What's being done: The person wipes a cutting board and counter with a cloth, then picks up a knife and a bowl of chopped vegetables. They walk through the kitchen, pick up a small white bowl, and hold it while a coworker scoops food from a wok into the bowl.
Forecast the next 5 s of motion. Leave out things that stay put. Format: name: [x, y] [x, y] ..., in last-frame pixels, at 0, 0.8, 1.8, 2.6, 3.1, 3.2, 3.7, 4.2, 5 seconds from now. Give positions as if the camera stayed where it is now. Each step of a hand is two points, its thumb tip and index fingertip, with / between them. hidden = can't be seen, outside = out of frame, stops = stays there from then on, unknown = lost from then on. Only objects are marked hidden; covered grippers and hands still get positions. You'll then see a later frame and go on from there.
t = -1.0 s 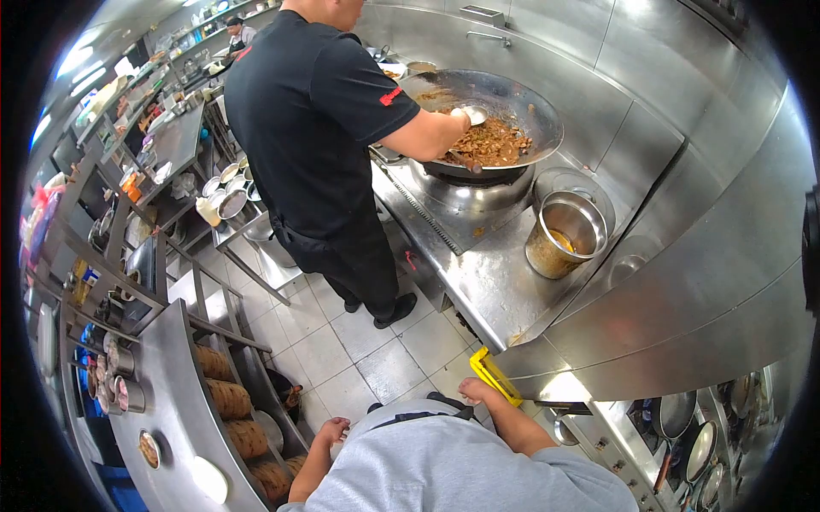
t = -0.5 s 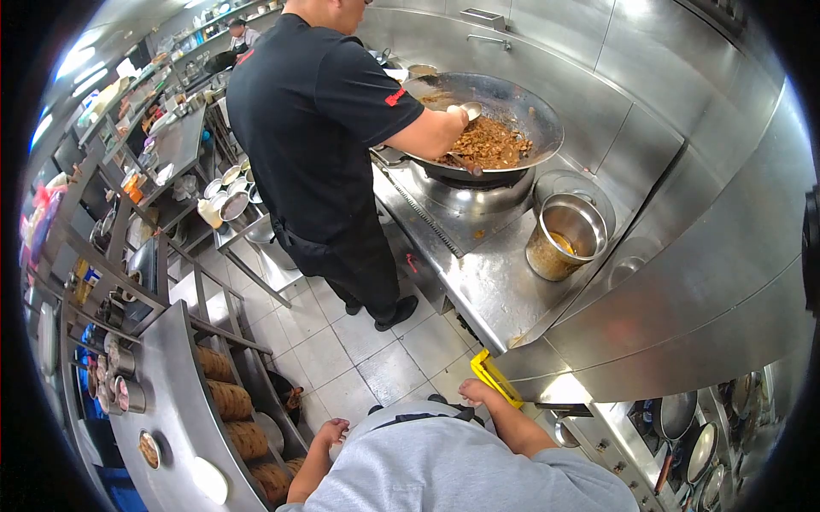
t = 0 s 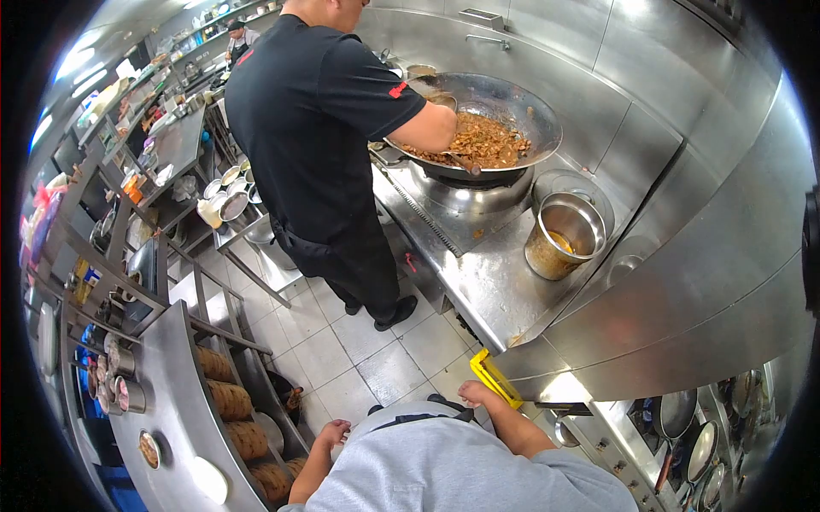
left hand: [350, 424]/[351, 424] [351, 426]/[351, 426] [350, 426]/[351, 426] [349, 425]/[350, 425] [349, 425]/[349, 424] [350, 425]/[349, 424] [350, 426]/[350, 425] [347, 425]/[349, 425] [261, 438]/[271, 436]
right hand: [457, 394]/[459, 396] [458, 395]/[460, 397] [458, 396]/[460, 395] [458, 394]/[460, 395] [457, 394]/[460, 393] [458, 395]/[460, 394] [457, 394]/[460, 395] [457, 393]/[460, 394] [441, 385]/[444, 384]

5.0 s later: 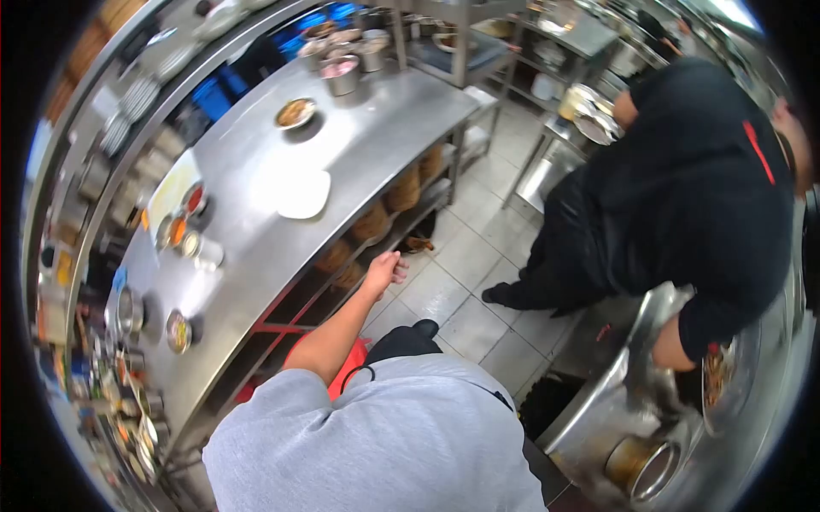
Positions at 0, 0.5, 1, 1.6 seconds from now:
empty white square bowl: [304, 193] [306, 192] [316, 184] [449, 222]
metal ladle with wooden handle: [777, 341] [777, 341] [777, 341] [725, 323]
left hand: [400, 256]/[405, 264] [300, 208]/[298, 207] [304, 194]/[310, 190] [431, 214]/[442, 216]
right hand: [499, 404]/[499, 405] [507, 348]/[506, 347] [593, 332]/[605, 329] [718, 317]/[718, 329]

